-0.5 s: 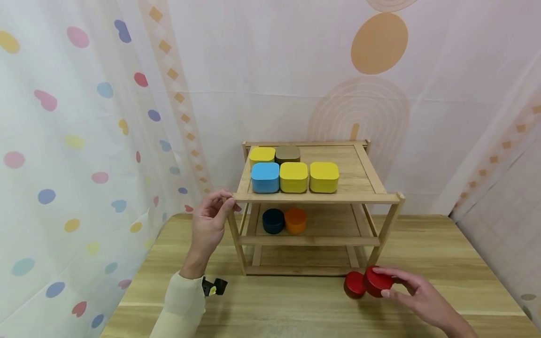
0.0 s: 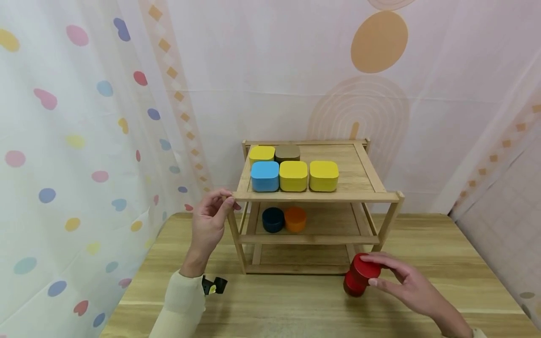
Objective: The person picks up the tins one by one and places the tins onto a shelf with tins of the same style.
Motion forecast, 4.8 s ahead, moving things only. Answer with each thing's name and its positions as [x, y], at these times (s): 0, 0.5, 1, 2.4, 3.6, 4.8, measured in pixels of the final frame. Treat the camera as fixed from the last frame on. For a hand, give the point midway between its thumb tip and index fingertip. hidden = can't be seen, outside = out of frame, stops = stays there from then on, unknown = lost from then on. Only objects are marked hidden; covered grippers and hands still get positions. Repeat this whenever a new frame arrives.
round red tin: [365, 269] [342, 238] [327, 222] [320, 220] stops
right hand: [353, 266] [329, 237] [311, 220] [305, 218] [338, 236] [340, 278]

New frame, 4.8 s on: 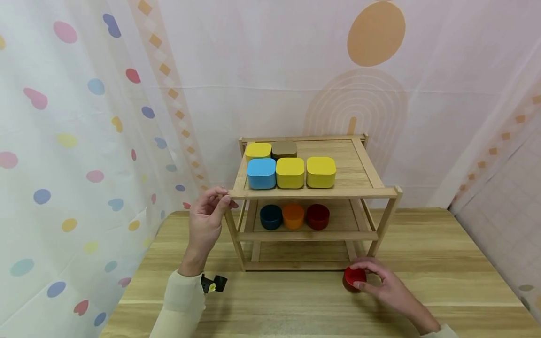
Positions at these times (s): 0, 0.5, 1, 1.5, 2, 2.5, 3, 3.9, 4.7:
round red tin: [354, 279] [354, 281] [354, 283] [353, 283] [353, 282] [350, 280] [347, 272] [346, 238] [343, 220]
right hand: [338, 275] [336, 280] [336, 283] [337, 284] [336, 282] [334, 280] [331, 272] [330, 238] [324, 218]

